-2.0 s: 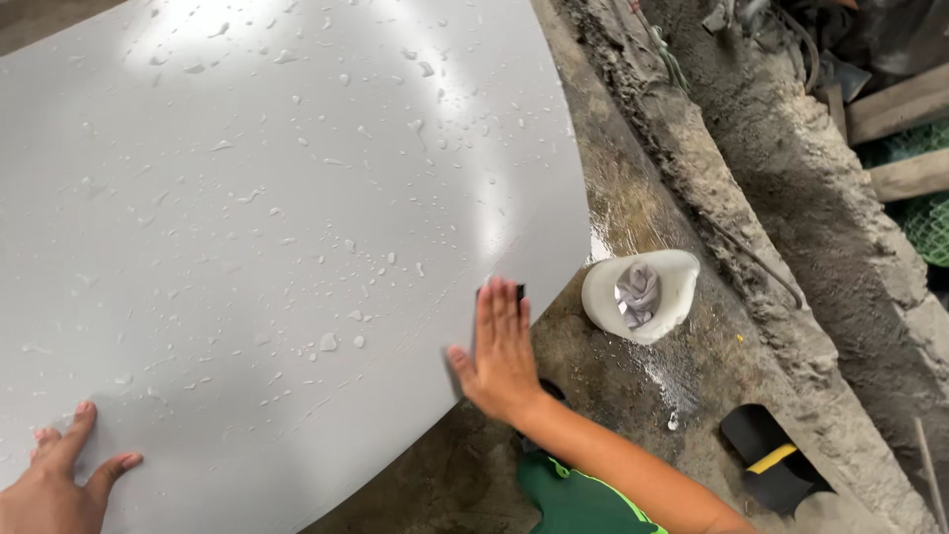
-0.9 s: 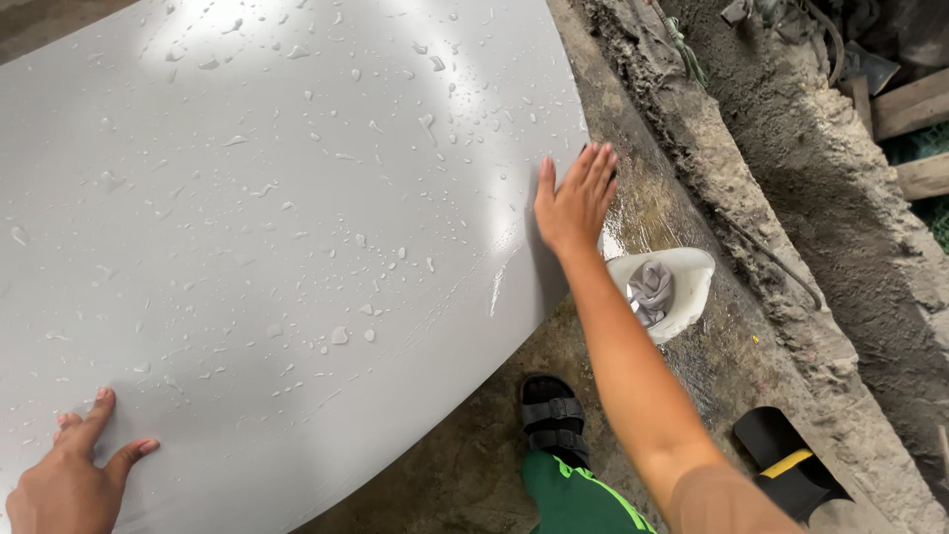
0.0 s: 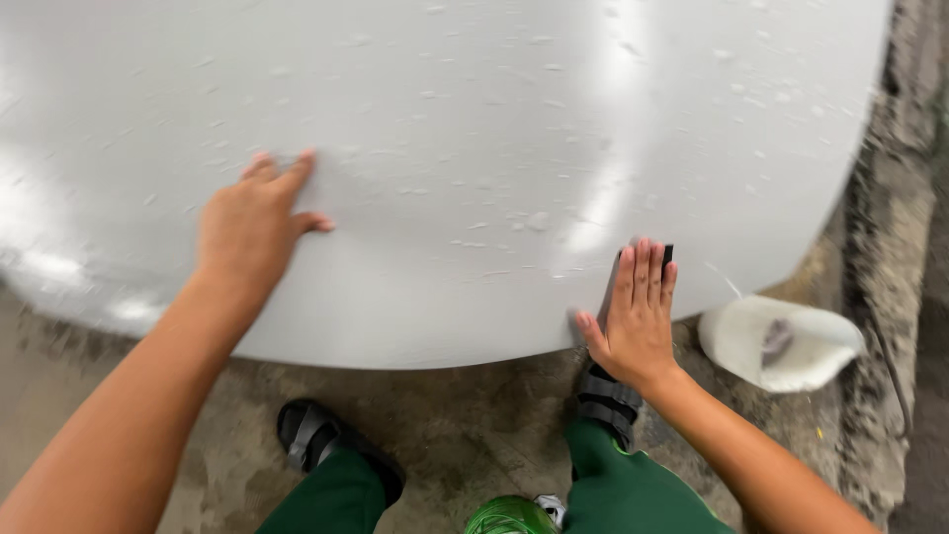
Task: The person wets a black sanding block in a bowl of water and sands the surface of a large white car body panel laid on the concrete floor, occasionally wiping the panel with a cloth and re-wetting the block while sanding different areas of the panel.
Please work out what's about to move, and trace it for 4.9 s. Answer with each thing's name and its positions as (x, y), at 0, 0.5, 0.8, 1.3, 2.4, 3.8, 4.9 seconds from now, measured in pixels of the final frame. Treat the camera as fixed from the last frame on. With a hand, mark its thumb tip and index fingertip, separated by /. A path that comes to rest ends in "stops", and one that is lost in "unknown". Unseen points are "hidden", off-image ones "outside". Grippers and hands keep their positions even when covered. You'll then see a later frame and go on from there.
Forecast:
black folded sandpaper with yellow backing: (647, 273) (439, 298) (224, 274) (465, 317) (466, 302) (68, 227) hidden
left hand: (330, 224)/(303, 151) (240, 233)/(185, 197) (236, 357)/(258, 321) (217, 354)/(273, 299) (223, 355)/(277, 298) (221, 357)/(280, 304) (284, 319)/(304, 324)
right hand: (582, 313)/(634, 252) (443, 383)/(405, 318) (261, 357)/(210, 297) (474, 385)/(439, 329) (478, 374)/(443, 312) (107, 296)/(62, 236) (43, 260)/(1, 197)

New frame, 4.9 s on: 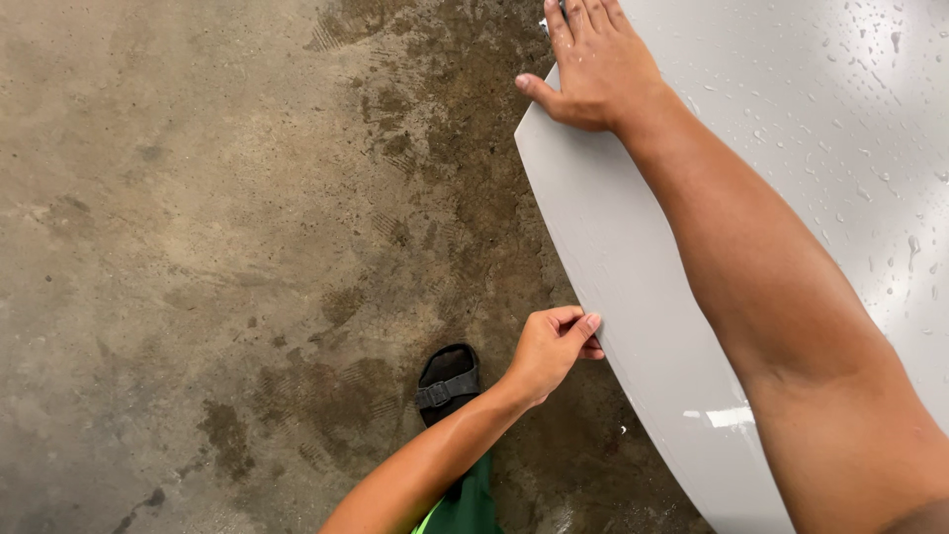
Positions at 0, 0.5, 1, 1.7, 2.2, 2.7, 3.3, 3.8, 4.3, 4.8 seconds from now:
black folded sandpaper with yellow backing: hidden (567, 83) (552, 124) (660, 367) (697, 474) (592, 256) (722, 437) (691, 348) outside (672, 409)
left hand: (595, 315)/(600, 334) (596, 315)/(606, 331) (594, 317)/(605, 332) (537, 288)/(570, 296) (520, 278)/(550, 299) (511, 286)/(570, 314) (519, 297)/(569, 319) (517, 299)/(551, 313) (520, 305)/(546, 313) (519, 308)/(555, 316)
right hand: (523, 78)/(554, 1) (516, 150)/(550, 63) (503, 187)/(535, 107) (612, 419)/(643, 354) (636, 505)/(672, 449) (534, 288)/(562, 224) (668, 482)/(700, 419) (628, 402)/(665, 326) outside/(789, 532) (618, 467)/(645, 394)

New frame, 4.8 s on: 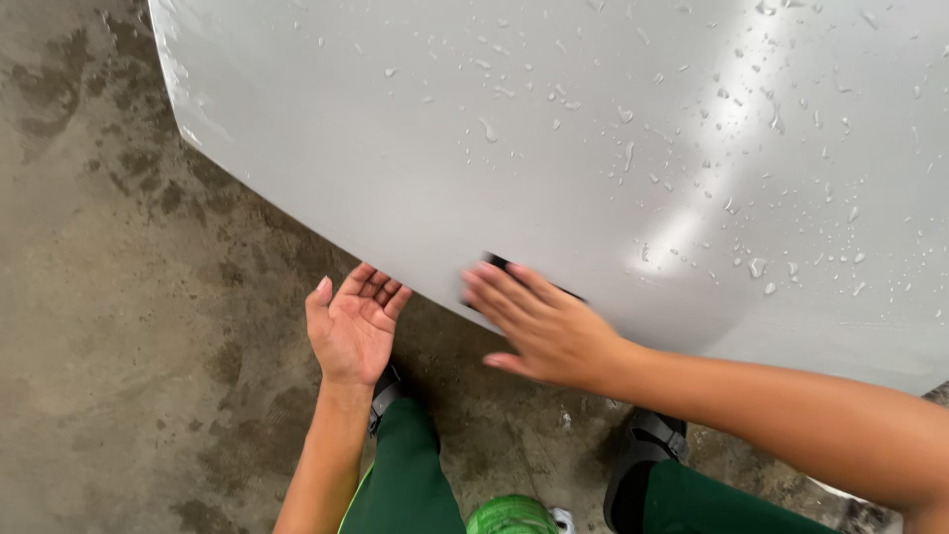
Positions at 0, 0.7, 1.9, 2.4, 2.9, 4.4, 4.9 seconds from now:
black folded sandpaper with yellow backing: (507, 285) (295, 94) (844, 387) hidden hidden (510, 260) (499, 259)
small pale lavender cloth: hidden hidden (833, 436) (833, 436) hidden (807, 421) (871, 446)
left hand: (324, 280)/(372, 265) (354, 263)/(406, 261) (443, 224)/(382, 171) (711, 392)/(725, 347) (837, 422)/(801, 379) (501, 285)/(497, 258) (493, 289)/(482, 254)
right hand: (488, 364)/(471, 288) (284, 176)/(262, 88) (839, 440)/(861, 417) outside unknown

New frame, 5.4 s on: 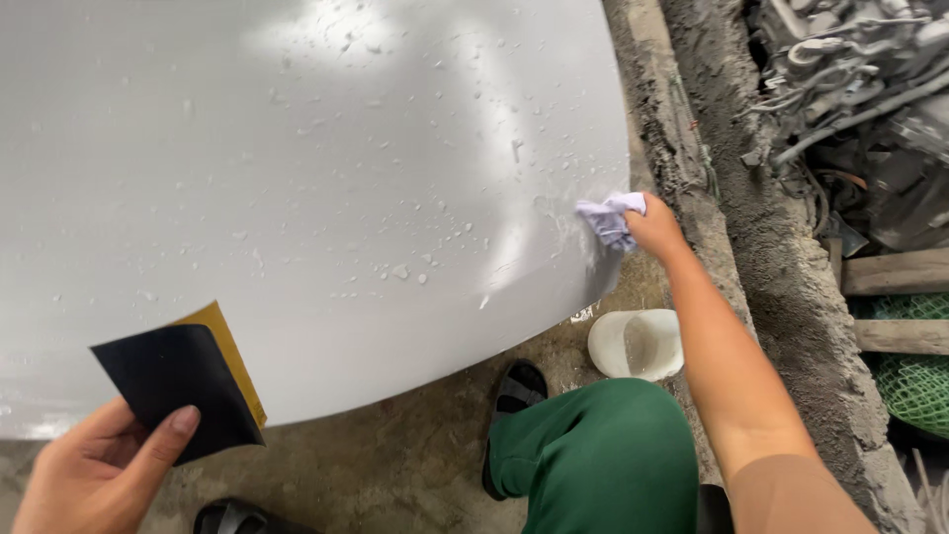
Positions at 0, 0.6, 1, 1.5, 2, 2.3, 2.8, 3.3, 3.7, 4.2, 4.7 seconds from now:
black folded sandpaper with yellow backing: (181, 386) (97, 369) outside outside outside outside outside outside outside outside outside
small pale lavender cloth: (609, 218) (508, 273) (377, 358) (448, 352) (69, 484) (298, 415) (231, 357) outside outside outside outside
left hand: (183, 419)/(183, 395) (99, 426)/(129, 387) outside outside outside outside outside outside outside outside outside
right hand: (623, 204)/(622, 192) (509, 266)/(519, 259) (390, 348)/(372, 330) (441, 335)/(456, 335) (103, 454)/(97, 452) (324, 401)/(290, 396) (257, 343)/(262, 331) outside (185, 435)/(172, 438) (112, 353)/(99, 344) outside

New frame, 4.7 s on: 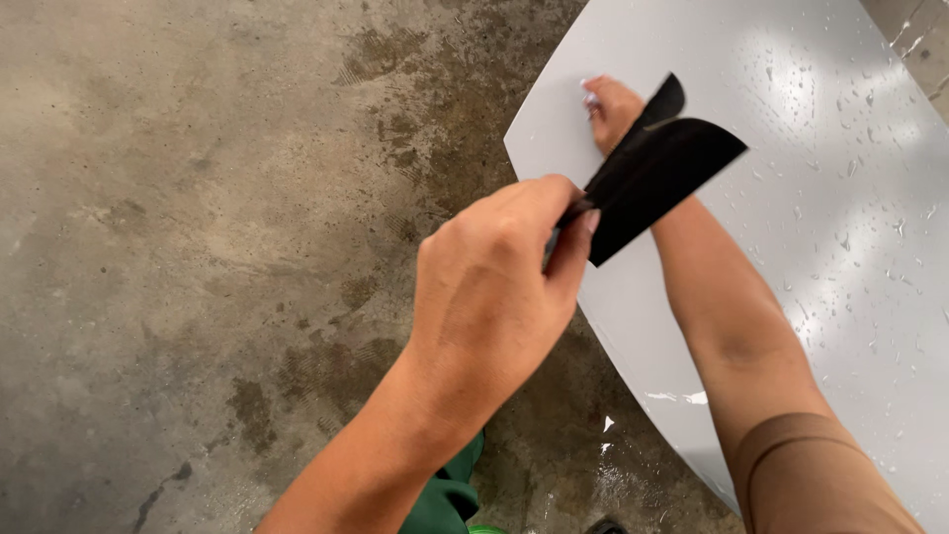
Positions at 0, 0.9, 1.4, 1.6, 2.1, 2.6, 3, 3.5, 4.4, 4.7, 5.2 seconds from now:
black folded sandpaper with yellow backing: (652, 175) (637, 170) (778, 223) (800, 253) (769, 327) (787, 365) (837, 389) (895, 476) (919, 487) (874, 474) (894, 494)
small pale lavender cloth: (590, 98) (500, 171) (725, 493) outside outside outside outside outside stops
left hand: (586, 214)/(559, 229) (570, 208)/(545, 225) (706, 239)/(667, 247) (764, 259)/(720, 258) (762, 335)/(748, 320) (784, 364)/(794, 344) (872, 337)/(874, 414) outside/(924, 460) outside (876, 490)/(847, 468) (875, 493)/(865, 439)
right hand: (580, 103)/(574, 78) (523, 181)/(497, 168) (714, 518)/(686, 504) outside outside outside outside outside outside/(932, 470) (934, 488)/(920, 462) (941, 530)/(945, 510)

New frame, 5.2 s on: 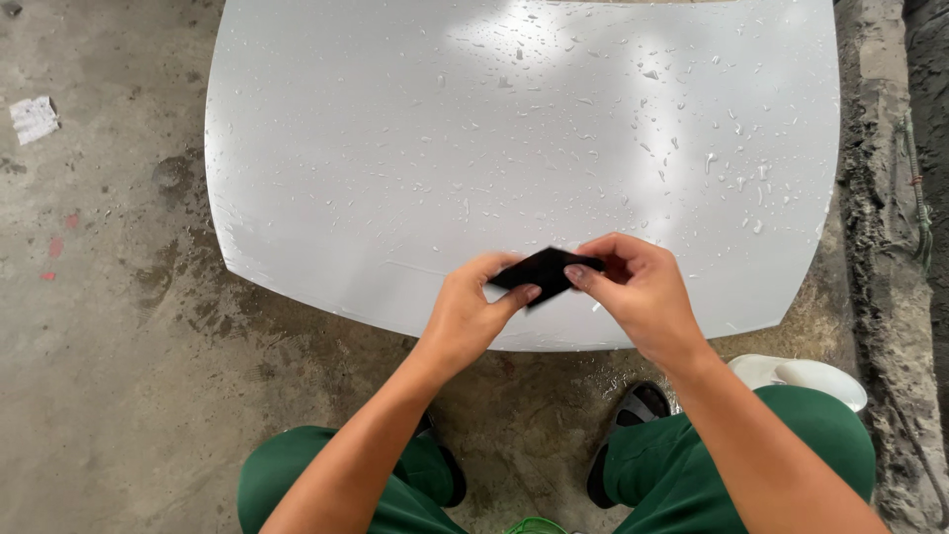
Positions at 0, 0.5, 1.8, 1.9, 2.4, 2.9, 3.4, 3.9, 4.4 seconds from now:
black folded sandpaper with yellow backing: (544, 276) (555, 260) (527, 323) (527, 314) (530, 297) (538, 299) (546, 298) (554, 291) (544, 279)
left hand: (531, 287)/(518, 256) (542, 263)/(543, 243) (509, 288)/(509, 255) (515, 288)/(515, 257) (528, 285)/(531, 266) (542, 295)/(537, 258) (552, 310)/(574, 312) (572, 322)/(561, 298) (565, 314)/(558, 298)
right hand: (573, 273)/(570, 258) (601, 308)/(618, 225) (566, 332)/(571, 340) (568, 326)/(570, 333) (565, 303)/(564, 266) (577, 286)/(572, 283) (595, 285)/(600, 257) (588, 272)/(581, 271) (591, 270)/(581, 257)

